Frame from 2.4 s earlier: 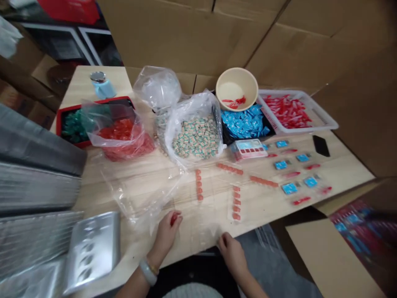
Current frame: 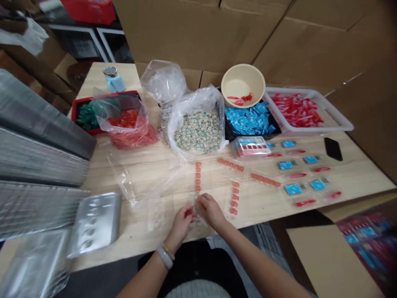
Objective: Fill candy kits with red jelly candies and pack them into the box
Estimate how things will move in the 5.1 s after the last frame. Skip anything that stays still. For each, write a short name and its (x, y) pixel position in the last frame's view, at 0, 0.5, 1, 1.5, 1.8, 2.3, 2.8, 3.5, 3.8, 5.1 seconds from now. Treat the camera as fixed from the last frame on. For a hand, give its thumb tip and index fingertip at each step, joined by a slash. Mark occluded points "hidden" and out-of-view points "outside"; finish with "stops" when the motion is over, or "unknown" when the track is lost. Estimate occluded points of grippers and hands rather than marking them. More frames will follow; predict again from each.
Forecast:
empty clear plastic bag: (146, 176) (146, 176) (146, 176) (146, 176) (146, 176) (146, 176) (146, 176) (146, 176) (145, 174) (140, 183)
handful of red jelly candies: (188, 213) (188, 213) (195, 223) (185, 203) (182, 206) (192, 214) (198, 222) (190, 204) (194, 204) hidden
left hand: (193, 216)/(194, 208) (188, 216)/(190, 209) (198, 220)/(202, 217) (187, 207)/(190, 202) (183, 210)/(184, 204) (191, 214)/(195, 211) (201, 223)/(203, 218) (171, 201)/(171, 196) (155, 185)/(158, 179) (117, 152)/(114, 150)
right hand: (201, 203)/(196, 202) (192, 202)/(187, 200) (197, 224)/(193, 218) (198, 211)/(194, 209) (197, 209)/(193, 206) (195, 212)/(194, 217) (201, 220)/(202, 226) (195, 214)/(190, 213) (191, 208)/(189, 207) (155, 172)/(157, 174)

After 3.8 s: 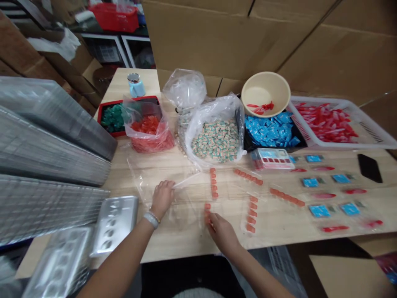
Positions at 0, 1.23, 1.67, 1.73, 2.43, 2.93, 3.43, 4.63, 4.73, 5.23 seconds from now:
empty clear plastic bag: (161, 178) (155, 186) (168, 185) (167, 184) (154, 168) stops
plastic bag of red jelly candies: (149, 129) (149, 129) (147, 129) (146, 129) (152, 121) (155, 125) stops
handful of red jelly candies: hidden hidden hidden hidden hidden hidden (140, 117) (207, 249) (211, 255) (207, 245)
left hand: (173, 192)/(176, 186) (138, 156)/(135, 153) (123, 139)/(125, 141) unknown
right hand: (209, 220)/(206, 218) (175, 180)/(177, 182) (146, 109)/(146, 111) (146, 107)/(145, 109) (155, 95)/(155, 100) (153, 118)/(153, 121) (146, 113)/(141, 111) (209, 241)/(211, 250) (213, 249)/(213, 251) (224, 245)/(219, 243)

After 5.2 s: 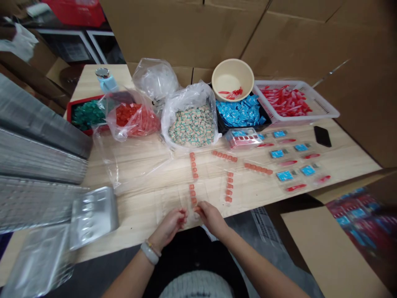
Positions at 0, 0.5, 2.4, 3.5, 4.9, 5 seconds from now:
plastic bag of red jelly candies: (130, 116) (130, 116) (122, 113) (129, 116) stops
handful of red jelly candies: hidden hidden hidden (113, 106) (102, 119) (90, 112)
left hand: (189, 215)/(189, 213) (188, 215)/(189, 214) (123, 116)/(123, 111) (111, 102)/(113, 102) (96, 112)/(96, 121) (93, 110)/(97, 116)
right hand: (199, 212)/(195, 211) (200, 212)/(196, 210) (119, 103)/(117, 105) (113, 99)/(117, 102) (115, 113)/(115, 117) (112, 104)/(115, 111)

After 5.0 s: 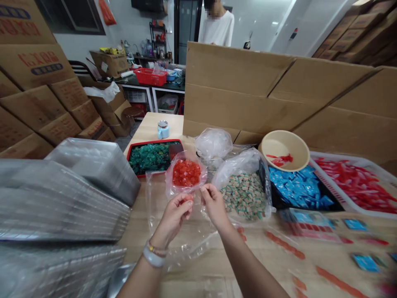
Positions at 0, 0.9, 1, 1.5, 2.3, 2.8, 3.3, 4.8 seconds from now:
handful of red jelly candies: (188, 199) (179, 199) (177, 199) (177, 190) (210, 253) outside outside outside
left hand: (194, 202)/(191, 204) (175, 191)/(175, 200) (173, 190)/(173, 199) (174, 186)/(175, 189) (222, 262)/(219, 251) outside outside outside

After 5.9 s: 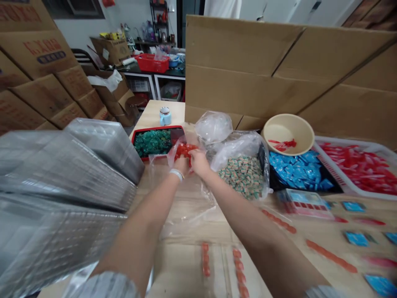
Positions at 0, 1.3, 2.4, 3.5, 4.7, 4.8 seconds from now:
clear plastic candy tray: (210, 267) (210, 267) (210, 267) (210, 264) (212, 257) (212, 257)
handful of red jelly candies: (206, 259) (206, 259) (206, 259) (208, 252) (211, 245) (211, 245)
handful of red jelly candies: hidden (229, 253) outside hidden (242, 294) (241, 292)
left hand: (190, 160)/(192, 161) (209, 282)/(212, 283) outside/(220, 294) (217, 289)/(220, 283) (240, 294)/(239, 280) (241, 294)/(238, 282)
right hand: (193, 157)/(187, 156) (230, 258)/(228, 253) outside (221, 282)/(217, 288) (249, 287)/(242, 290) (249, 288)/(242, 289)

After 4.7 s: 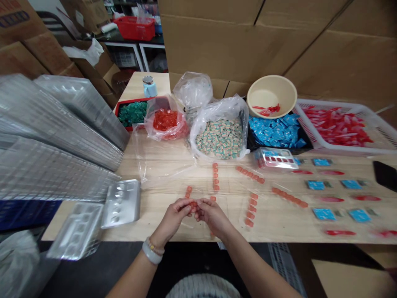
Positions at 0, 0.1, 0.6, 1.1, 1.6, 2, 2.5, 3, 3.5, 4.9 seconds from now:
handful of red jelly candies: (194, 207) (192, 205) (179, 199) (150, 177) (138, 167) (150, 176) hidden hidden hidden hidden
candy kit pack with white windowed top: (277, 157) (277, 157) (277, 157) (277, 157) (277, 157) (277, 157) (277, 157) (277, 157) (277, 157) (332, 238)
left hand: (192, 206)/(195, 201) (192, 206)/(193, 202) (182, 195)/(185, 197) (150, 171)/(158, 176) (135, 164)/(142, 167) (150, 176)/(153, 175) (177, 214)/(184, 216) (193, 233)/(198, 233) (187, 226)/(186, 221) outside
right hand: (198, 200)/(195, 205) (197, 201)/(195, 204) (184, 195)/(185, 199) (170, 133)/(168, 135) (168, 80)/(167, 84) (150, 85)/(149, 84) (200, 182)/(200, 189) (225, 245)/(221, 234) (210, 247)/(206, 235) outside

